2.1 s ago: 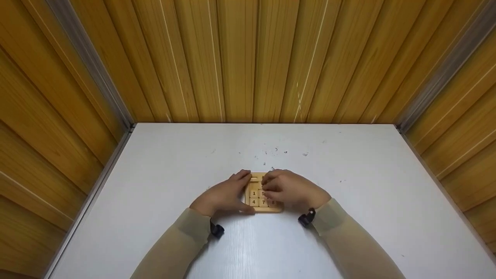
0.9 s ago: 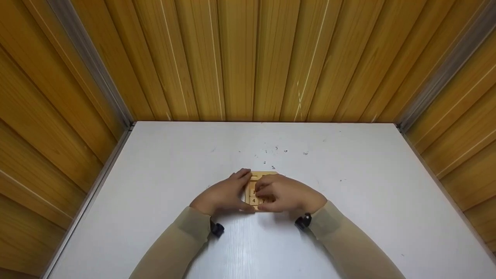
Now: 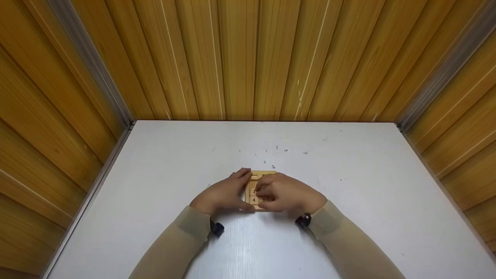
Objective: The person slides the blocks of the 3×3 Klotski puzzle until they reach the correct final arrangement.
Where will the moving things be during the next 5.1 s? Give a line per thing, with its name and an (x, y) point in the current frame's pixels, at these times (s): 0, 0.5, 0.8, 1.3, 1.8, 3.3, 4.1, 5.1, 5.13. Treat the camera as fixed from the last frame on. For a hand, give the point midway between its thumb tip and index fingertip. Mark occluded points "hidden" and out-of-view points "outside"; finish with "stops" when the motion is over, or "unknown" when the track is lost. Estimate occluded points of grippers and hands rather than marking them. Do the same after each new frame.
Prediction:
right hand: (263, 204) (263, 203) (263, 202) (264, 202) (263, 200) (264, 196) (260, 200) (264, 217) (263, 217)

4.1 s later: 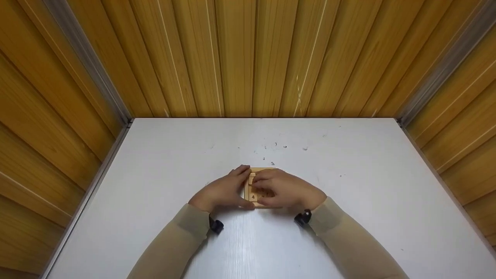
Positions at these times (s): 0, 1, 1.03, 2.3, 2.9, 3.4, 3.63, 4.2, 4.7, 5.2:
right hand: (260, 197) (263, 214) (263, 214) (263, 210) (264, 208) stops

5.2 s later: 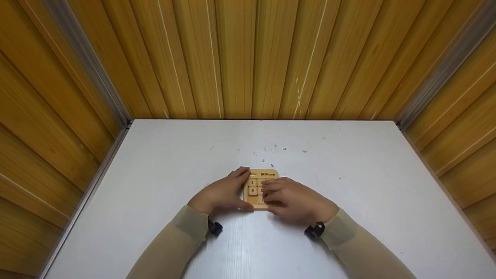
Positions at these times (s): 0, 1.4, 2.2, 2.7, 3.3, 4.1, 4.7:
right hand: (271, 208) (270, 212) (267, 213) (266, 212) (265, 211) (283, 210) (283, 213)

